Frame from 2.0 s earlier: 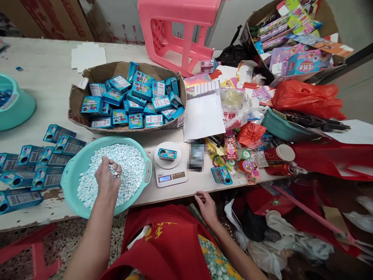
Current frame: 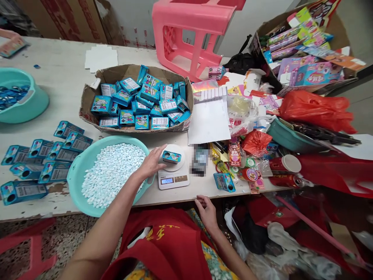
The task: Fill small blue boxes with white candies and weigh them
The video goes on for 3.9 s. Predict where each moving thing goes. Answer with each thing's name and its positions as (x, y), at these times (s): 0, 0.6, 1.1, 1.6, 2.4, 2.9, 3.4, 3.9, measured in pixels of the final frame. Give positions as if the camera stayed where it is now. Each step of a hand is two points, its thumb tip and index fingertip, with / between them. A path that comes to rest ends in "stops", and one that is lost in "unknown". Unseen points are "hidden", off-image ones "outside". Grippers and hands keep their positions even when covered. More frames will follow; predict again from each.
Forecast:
left hand: (166, 164)/(168, 145) (166, 163)/(167, 145) (165, 163)/(167, 145) (165, 162)/(167, 144) (165, 162)/(166, 144) (164, 163)/(166, 144) (163, 164)/(167, 146) (171, 161)/(173, 152)
right hand: (197, 200)/(197, 197) (196, 199)/(197, 197) (197, 201)/(197, 199) (197, 200)/(197, 198) (196, 198)/(196, 196) (197, 200)/(198, 195) (197, 214)/(199, 209) (193, 211)/(194, 207)

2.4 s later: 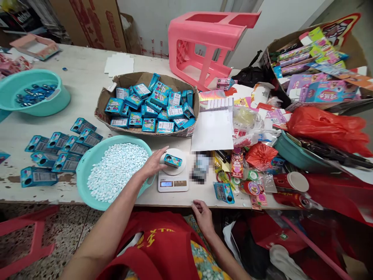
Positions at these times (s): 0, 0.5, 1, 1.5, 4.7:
smartphone: (200, 167) (200, 167) (200, 167) (200, 167) (149, 166)
left hand: (166, 165)/(169, 147) (165, 166)/(169, 148) (164, 166)/(169, 149) (172, 165)/(175, 156) (102, 232)/(132, 184)
right hand: (193, 205)/(193, 203) (193, 207)/(195, 202) (193, 220)/(195, 216) (188, 217)/(191, 213) (112, 197)/(145, 163)

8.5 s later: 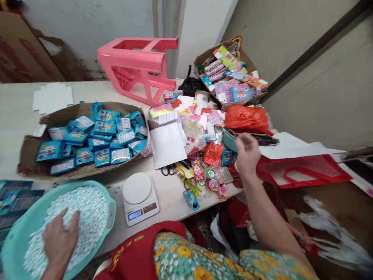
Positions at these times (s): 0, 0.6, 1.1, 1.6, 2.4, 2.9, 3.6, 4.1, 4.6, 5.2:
small blue candy box: (191, 200) (190, 203) (176, 207) (175, 212) (59, 245) (60, 237) (57, 237) (54, 236) (58, 227) (62, 239)
handful of white candies: hidden hidden hidden (54, 227) (17, 242) (11, 247) (9, 249) (2, 243) hidden hidden
right hand: (238, 143)/(241, 139) (189, 205)/(195, 201) (173, 211)/(177, 196) (180, 223)/(176, 200) (49, 257)/(61, 240) (47, 251)/(56, 234) (45, 250)/(55, 232) (42, 249)/(52, 231) (47, 244)/(62, 224) (54, 249)/(57, 238)

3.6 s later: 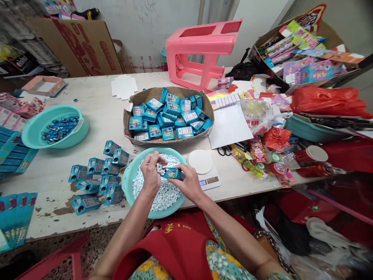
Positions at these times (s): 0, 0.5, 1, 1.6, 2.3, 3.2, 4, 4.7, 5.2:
small blue candy box: (173, 173) (173, 171) (176, 165) (171, 178) (170, 178) (169, 175) (206, 157) stops
small blue candy box: hidden hidden hidden hidden hidden hidden hidden (174, 110) (179, 133)
left hand: (158, 153)/(161, 160) (150, 149)/(156, 156) (172, 169)/(170, 165) (152, 160)/(154, 164) (154, 157)/(155, 163) (156, 151)/(159, 157) (158, 139)/(155, 134) (179, 115)/(179, 107) (176, 140)/(173, 134)
right hand: (169, 179)/(173, 169) (170, 176)/(173, 166) (177, 172)/(181, 162) (170, 182)/(171, 174) (168, 182)/(170, 173) (166, 177)/(169, 169) (208, 159)/(212, 155) (220, 163)/(221, 158) (212, 162)/(212, 154)

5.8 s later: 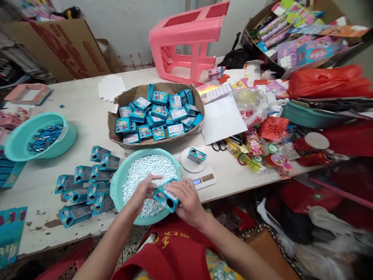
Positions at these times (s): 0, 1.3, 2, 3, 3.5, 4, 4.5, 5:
small blue candy box: (167, 195) (173, 194) (154, 181) (154, 177) (153, 180) (168, 177) (152, 185) (151, 186)
left hand: (153, 177)/(157, 175) (141, 167)/(144, 170) (131, 161)/(137, 165) (136, 158)/(140, 161) (123, 161)/(130, 161) (165, 179)/(163, 175) (134, 170)/(137, 173) (128, 165)/(131, 169)
right hand: (172, 202)/(164, 191) (181, 173)/(167, 175) (152, 184)/(151, 176) (153, 182)/(153, 174) (152, 184)/(153, 174) (163, 181)/(168, 171) (153, 187)/(153, 180) (150, 187)/(149, 179)

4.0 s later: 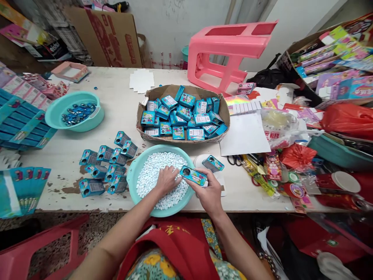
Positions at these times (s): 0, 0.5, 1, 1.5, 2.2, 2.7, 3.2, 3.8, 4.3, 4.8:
small blue candy box: (194, 176) (173, 179) (174, 179) (173, 176) (183, 180) (183, 177) (171, 176) (174, 180) (249, 191) (249, 184)
left hand: (180, 177)/(178, 173) (161, 162)/(162, 165) (160, 155)/(161, 160) (166, 156)/(167, 161) (162, 157)/(164, 161) (163, 162)/(162, 168) (162, 154)/(163, 162) (163, 152)/(160, 154) (169, 168)/(168, 169) (170, 159)/(168, 165)
right hand: (188, 178)/(193, 170) (173, 181)/(174, 175) (172, 180)/(172, 173) (172, 178)/(173, 170) (179, 183)/(183, 174) (181, 180)/(184, 173) (171, 179)/(172, 171) (172, 187)/(177, 177) (248, 192)/(256, 190) (228, 173)/(242, 167)

